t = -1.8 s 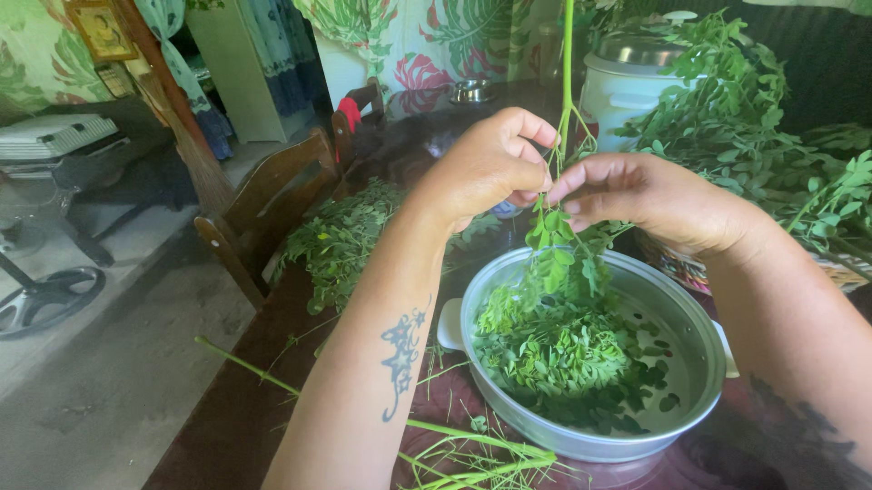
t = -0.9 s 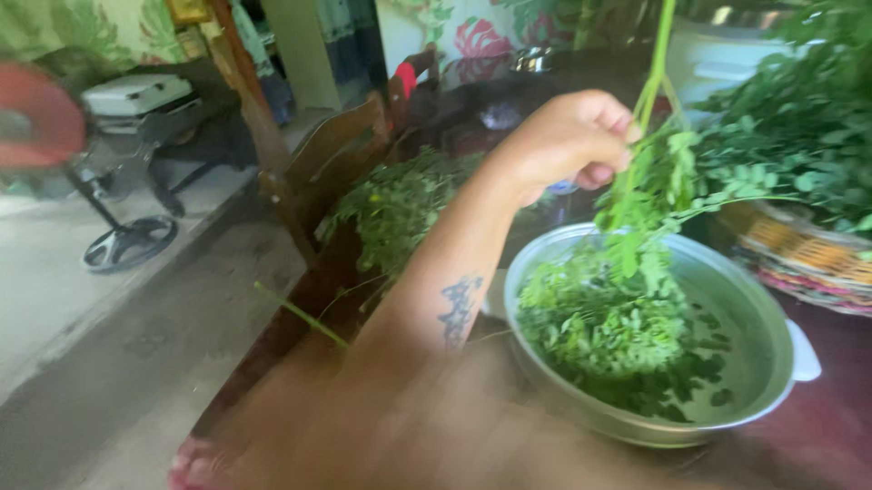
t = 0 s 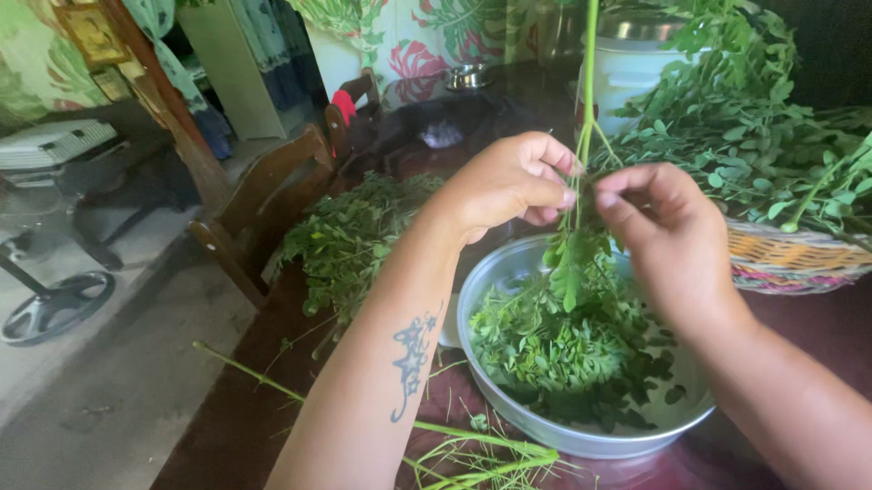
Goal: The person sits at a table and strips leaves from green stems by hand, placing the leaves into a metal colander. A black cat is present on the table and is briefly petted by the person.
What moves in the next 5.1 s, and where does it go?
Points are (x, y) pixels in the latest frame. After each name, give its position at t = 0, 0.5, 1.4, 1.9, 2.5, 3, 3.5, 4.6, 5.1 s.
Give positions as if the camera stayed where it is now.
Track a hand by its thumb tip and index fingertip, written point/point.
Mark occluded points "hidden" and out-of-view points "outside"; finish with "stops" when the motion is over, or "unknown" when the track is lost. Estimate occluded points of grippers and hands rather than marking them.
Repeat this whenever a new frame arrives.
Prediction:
leafy moringa branch with a thick green stalk: (580, 184) (562, 211) (633, 248) (614, 254) (594, 254) (590, 244) (543, 302) stops
left hand: (566, 194)/(574, 173) (545, 218)/(550, 179) (569, 223)/(565, 183) (571, 227)/(564, 223) (553, 231)/(541, 227) (530, 202)/(531, 200) (566, 226)/(567, 227) (570, 253)/(564, 245) (565, 240)/(558, 241)
right hand: (601, 197)/(601, 187) (558, 237)/(543, 209) (580, 239)/(575, 231) (584, 231)/(581, 229) (585, 238)/(576, 237) (569, 236)/(586, 222) (577, 264)/(560, 238) (586, 234)/(576, 231) (588, 233)/(583, 228)

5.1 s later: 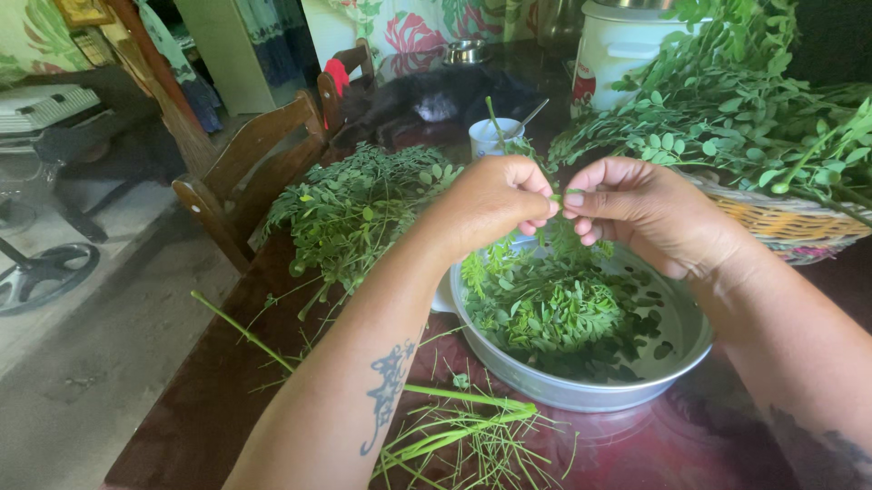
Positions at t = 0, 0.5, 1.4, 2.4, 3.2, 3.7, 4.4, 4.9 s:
leafy moringa branch with a thick green stalk: (538, 238) (538, 238) (538, 238) (565, 212) (526, 228) (573, 226) (559, 210) (587, 178)
left hand: (555, 206)/(548, 208) (526, 197)/(522, 197) (532, 228)/(537, 224) (539, 221)/(537, 208) (509, 168)/(505, 180) (479, 164)/(481, 167) (482, 161)/(486, 163) (489, 145)/(491, 147)
right hand: (578, 200)/(573, 196) (596, 188)/(593, 187) (568, 222)/(555, 222) (592, 181)/(581, 173) (553, 246)/(536, 221) (564, 235)/(553, 210) (557, 214)/(554, 211) (587, 183)/(582, 177)

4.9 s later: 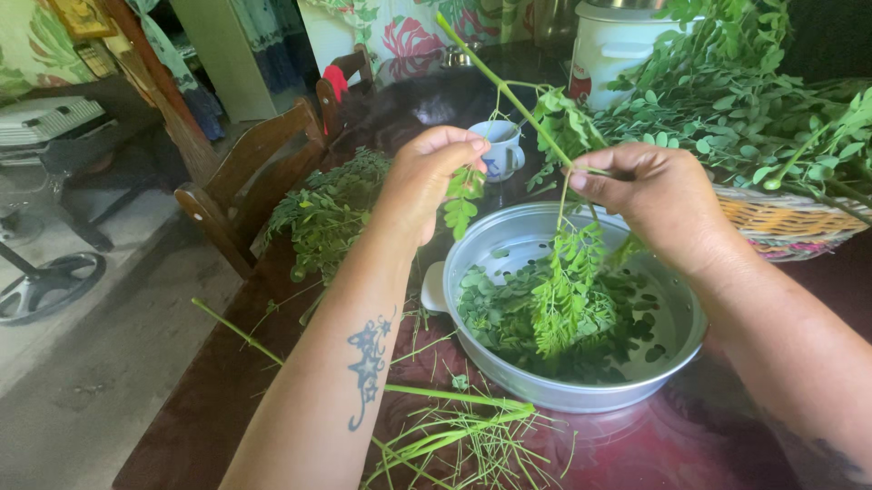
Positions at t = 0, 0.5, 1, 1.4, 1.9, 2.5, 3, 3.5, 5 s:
leafy moringa branch with a thick green stalk: (570, 177) (585, 178) (577, 257) (575, 267) stops
small moringa sprig: (462, 200) (456, 223) (538, 223) (549, 213) (568, 204) (564, 221) (546, 230) hidden hidden
left hand: (480, 146)/(483, 149) (470, 173)/(472, 173) (533, 173)/(538, 170) (547, 168)/(557, 162) (541, 150)/(546, 149) (453, 129)/(468, 138) (534, 219)/(538, 218) (534, 307)/(528, 296) (515, 246)/(518, 240)
right hand: (577, 181)/(573, 176) (592, 181)/(591, 171) (575, 219)/(566, 194) (568, 180)/(557, 170) (567, 173)/(561, 178) (556, 195)/(552, 196) (565, 191)/(540, 193) (560, 199)/(542, 209) (534, 279)/(526, 253)

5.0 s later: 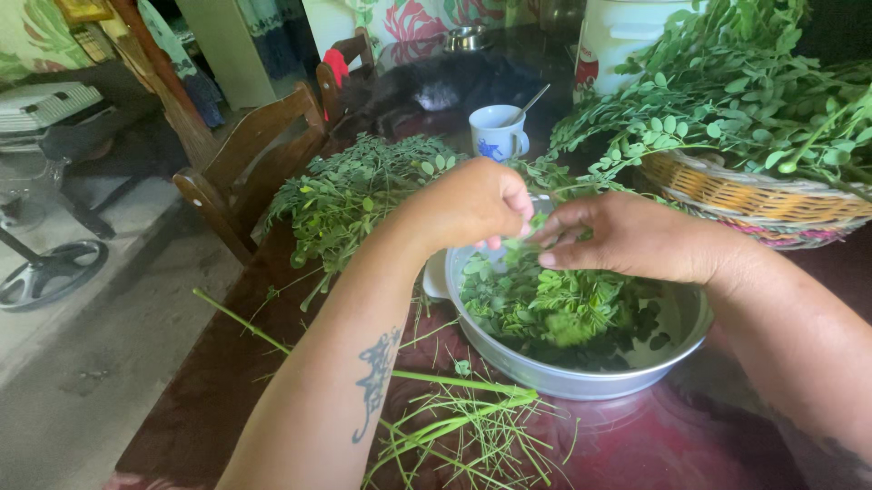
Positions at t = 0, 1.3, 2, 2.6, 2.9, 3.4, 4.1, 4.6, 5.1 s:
leafy moringa branch with a thick green stalk: (572, 191) (572, 191) (572, 191) (572, 191) (572, 191) (582, 244) (577, 252) (577, 260) (586, 262)
left hand: (521, 231)/(524, 225) (532, 220)/(529, 219) (512, 213)/(508, 216) (515, 221)/(512, 224) (520, 241)/(515, 241) (535, 216)/(540, 213) (550, 214)/(551, 195) (545, 212)/(549, 191) (540, 194)/(548, 176)
right hand: (540, 265)/(532, 239) (546, 238)/(541, 236) (532, 253)/(531, 236) (541, 248)/(529, 240) (523, 301)/(508, 296) (579, 203)/(562, 192) (564, 235)/(552, 201) (562, 247)/(554, 195) (566, 252)/(556, 191)

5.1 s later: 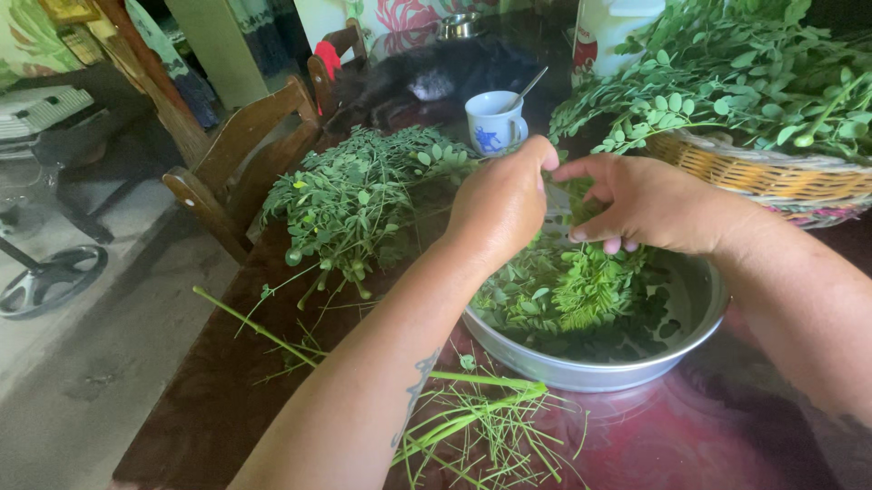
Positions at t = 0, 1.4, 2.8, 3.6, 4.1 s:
left hand: (538, 183)/(546, 164) (555, 189)/(555, 190) (530, 180)/(533, 180) (535, 188)/(538, 189) (530, 188)/(527, 191)
right hand: (568, 243)/(555, 180) (580, 176)/(572, 173) (580, 179)/(573, 174) (560, 189)/(554, 178) (572, 199)/(565, 197)

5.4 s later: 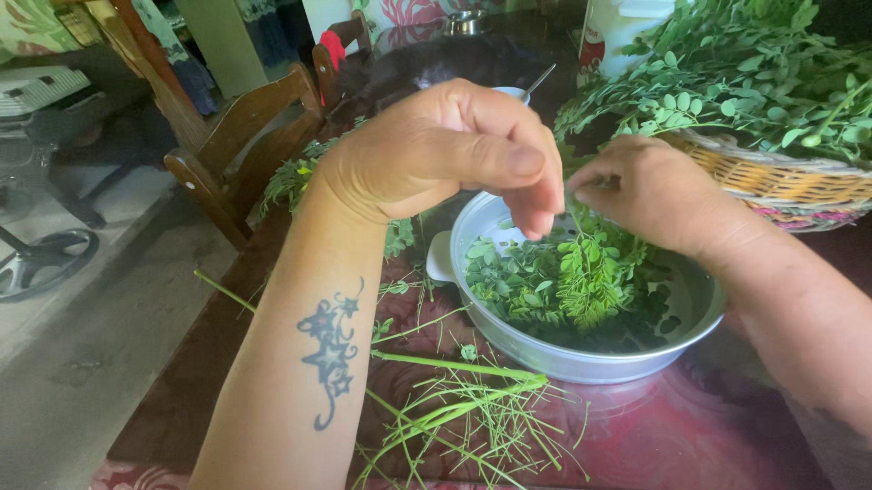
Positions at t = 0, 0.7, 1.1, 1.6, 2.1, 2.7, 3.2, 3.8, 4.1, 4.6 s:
leafy moringa branch with a thick green stalk: (594, 238) (575, 238) (588, 235) stops
left hand: (525, 166)/(535, 194) (558, 200)/(553, 207) (546, 198)/(530, 208) (559, 185)/(553, 181) (547, 192)/(544, 188) (543, 186)/(547, 187) (550, 183)/(545, 184) (559, 182)/(560, 177) (553, 183)/(551, 183) (530, 170)/(533, 172)
right hand: (582, 195)/(576, 184) (575, 198)/(567, 184) (598, 153)/(594, 155) (619, 128)/(605, 125) (580, 194)/(571, 187) (581, 191)/(564, 177) (572, 191)/(567, 182) (584, 190)/(579, 179) (584, 191)/(579, 178) (592, 190)/(586, 179)

